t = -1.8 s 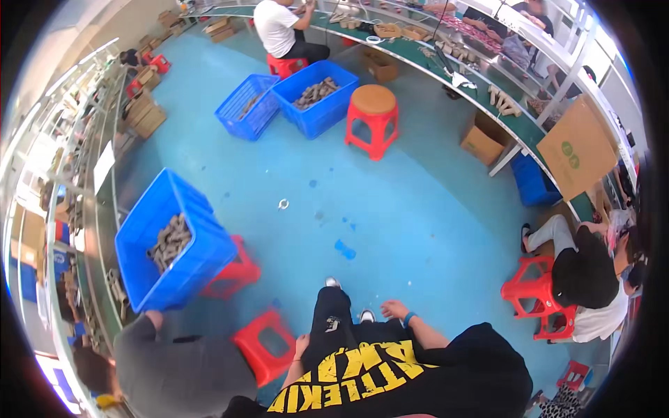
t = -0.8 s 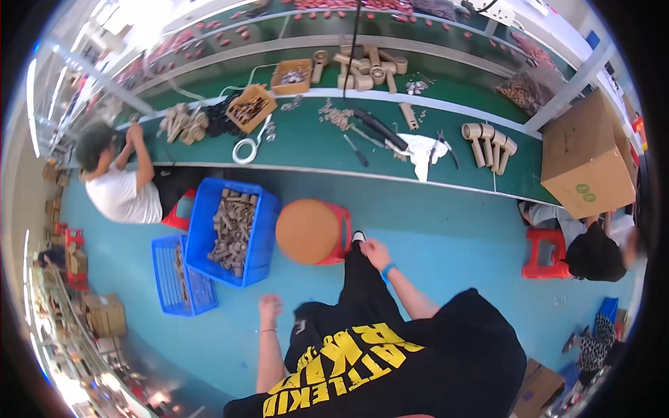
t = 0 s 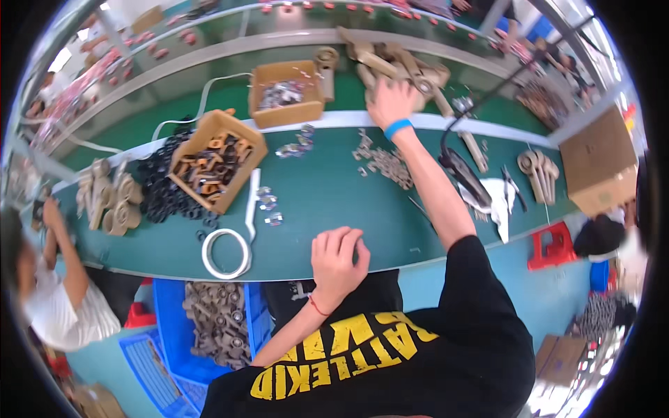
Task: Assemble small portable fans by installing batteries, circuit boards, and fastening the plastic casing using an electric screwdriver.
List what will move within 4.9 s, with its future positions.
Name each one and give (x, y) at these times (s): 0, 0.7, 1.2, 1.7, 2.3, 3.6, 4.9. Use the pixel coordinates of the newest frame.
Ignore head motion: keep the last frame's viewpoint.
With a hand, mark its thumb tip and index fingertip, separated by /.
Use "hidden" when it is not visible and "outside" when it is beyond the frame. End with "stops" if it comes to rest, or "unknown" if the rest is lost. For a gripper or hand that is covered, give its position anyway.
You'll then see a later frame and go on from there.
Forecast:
beige handheld fan body: (385, 92) (387, 238) (362, 217) (359, 221) (359, 220) (361, 221) (525, 297)
beige handle half-shell cover: (474, 150) (474, 150) (462, 142) (516, 158) (502, 179) (503, 205) (512, 323)
left hand: (355, 239)/(356, 230) (366, 263)/(361, 239) (360, 235)/(358, 232) (353, 241)/(352, 235) (354, 242)/(351, 235) (351, 242)/(351, 234) (506, 313)/(501, 295)
right hand: (375, 96)/(381, 84) (403, 258)/(394, 211) (466, 157)/(475, 146) (522, 172)/(506, 155) (517, 209)/(507, 188) (513, 223)/(489, 209) (514, 337)/(509, 336)

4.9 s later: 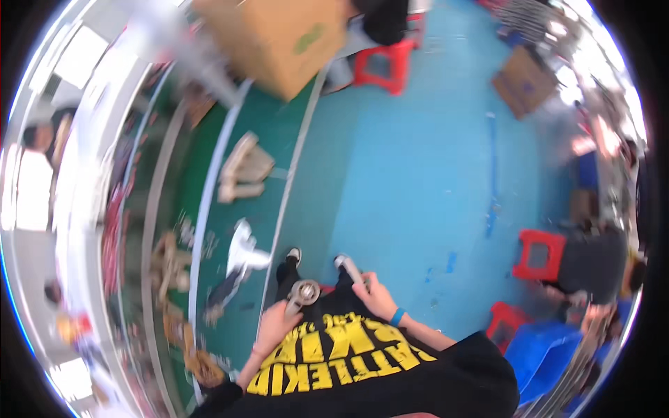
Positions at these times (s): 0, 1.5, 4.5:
beige handheld fan body: (300, 297) (425, 57) outside
beige handle half-shell cover: (351, 271) (474, 90) outside
left hand: (301, 315)/(289, 310) (424, 63)/(419, 58) outside
right hand: (354, 287)/(363, 277) (473, 87)/(478, 95) outside

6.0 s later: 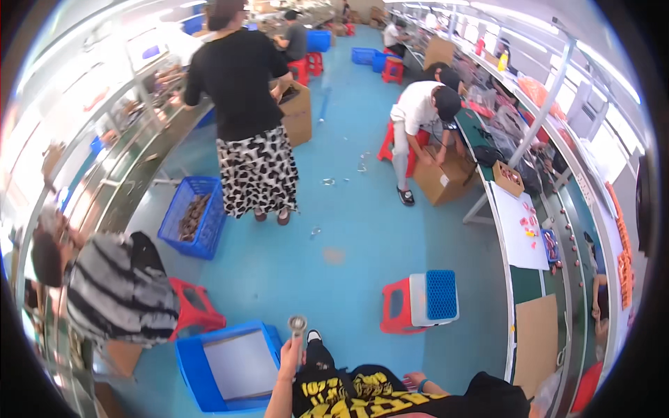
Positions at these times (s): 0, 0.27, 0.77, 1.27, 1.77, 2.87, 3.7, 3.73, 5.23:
beige handheld fan body: (297, 333) (327, 237) (363, 134) (371, 95) (348, 81) (370, 54) (400, 48) (401, 48) (406, 52)
left hand: (298, 337)/(301, 345) (326, 244)/(325, 252) (362, 138)/(361, 144) (368, 96)/(370, 101) (347, 81)/(348, 85) (370, 54)/(370, 56) (399, 47)/(398, 49) (399, 47)/(399, 49) (403, 51)/(404, 54)
right hand: (407, 371)/(403, 375) (399, 333)/(397, 336) (410, 211)/(408, 215) (393, 215)/(395, 219) (374, 148)/(375, 152) (392, 91)/(392, 93) (404, 66)/(403, 70) (405, 66)/(404, 70) (411, 62)/(408, 65)

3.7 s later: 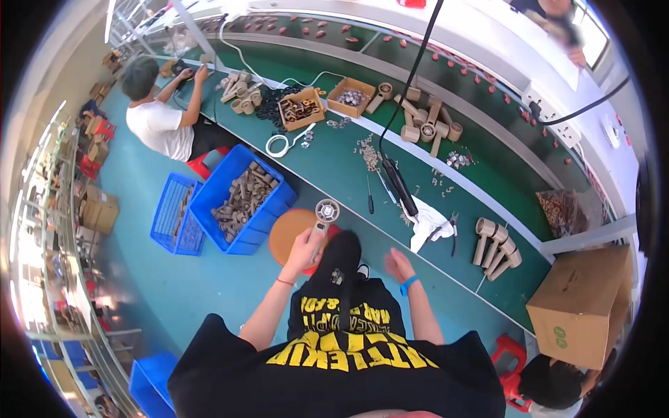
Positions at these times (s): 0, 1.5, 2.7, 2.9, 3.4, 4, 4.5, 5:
beige handheld fan body: (323, 219) (322, 177) (309, 159) (309, 153) (321, 154) (316, 185) (317, 188) (318, 190)
black corded electric screwdriver: (398, 185) (398, 185) (398, 185) (398, 185) (422, 189) (342, 163) (354, 185) (351, 178)
left hand: (321, 228)/(323, 232) (315, 188)/(322, 189) (304, 150)/(305, 140) (306, 143)/(317, 139) (317, 153)/(330, 160) (318, 193)/(325, 188) (319, 195)/(324, 191) (322, 196)/(326, 194)
right hand: (393, 251)/(389, 254) (413, 240)/(397, 243) (326, 168)/(334, 171) (353, 176)/(363, 178) (419, 186)/(428, 184) (363, 138)/(358, 142) (381, 160)/(377, 164) (372, 161)/(368, 161)

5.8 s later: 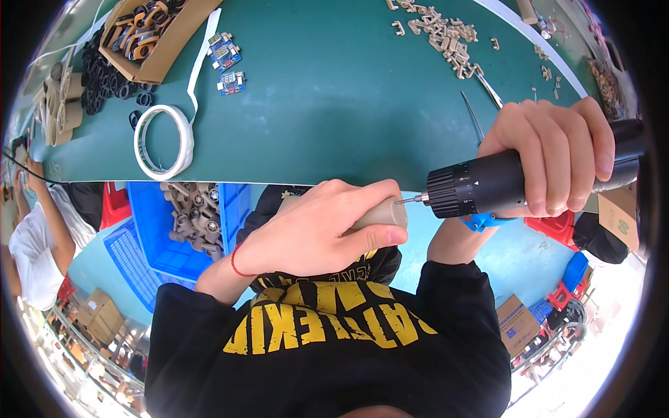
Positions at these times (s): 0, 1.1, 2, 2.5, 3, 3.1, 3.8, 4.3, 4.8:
black corded electric screwdriver: (523, 176) (533, 162) (526, 165) (526, 174) (524, 172) (523, 171) (530, 182) (523, 186) (523, 179)
left hand: (404, 233)/(391, 217) (401, 227)/(390, 214) (394, 236)/(388, 214) (404, 229)/(392, 208) (404, 232)/(392, 206) (405, 233)/(393, 207) (399, 233)/(385, 212) (395, 238)/(384, 209) (398, 231)/(380, 206)
right hand: (611, 186)/(598, 174) (610, 168)/(610, 154) (620, 159)/(609, 145) (625, 174)/(612, 161) (620, 156)/(602, 160) (619, 151)/(600, 158) (620, 163)/(612, 156) (615, 169)/(599, 170) (607, 166)/(598, 162)

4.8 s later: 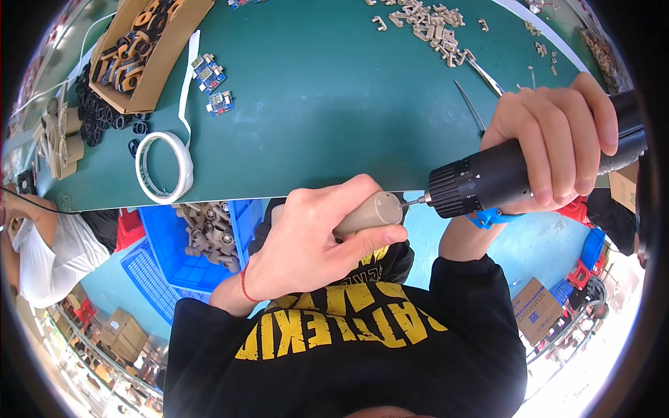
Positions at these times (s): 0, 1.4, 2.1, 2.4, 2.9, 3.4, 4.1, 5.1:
beige handheld fan body: (362, 214) (370, 218) (376, 230) (378, 229) (376, 232) (365, 234) (368, 235) (316, 224)
black corded electric screwdriver: (525, 168) (525, 168) (525, 180) (526, 179) (536, 175) (525, 188) (525, 198) (579, 76)
left hand: (400, 234)/(380, 210) (400, 242)/(386, 213) (402, 252)/(388, 221) (406, 254)/(385, 222) (404, 255)/(384, 229) (396, 259)/(380, 229) (397, 257)/(375, 230) (349, 220)/(349, 214)
right hand: (614, 146)/(603, 144) (634, 153)/(623, 128) (631, 161)/(620, 155) (629, 155)/(618, 156) (636, 147)/(629, 151) (626, 159)/(620, 162) (626, 154)/(616, 167) unknown

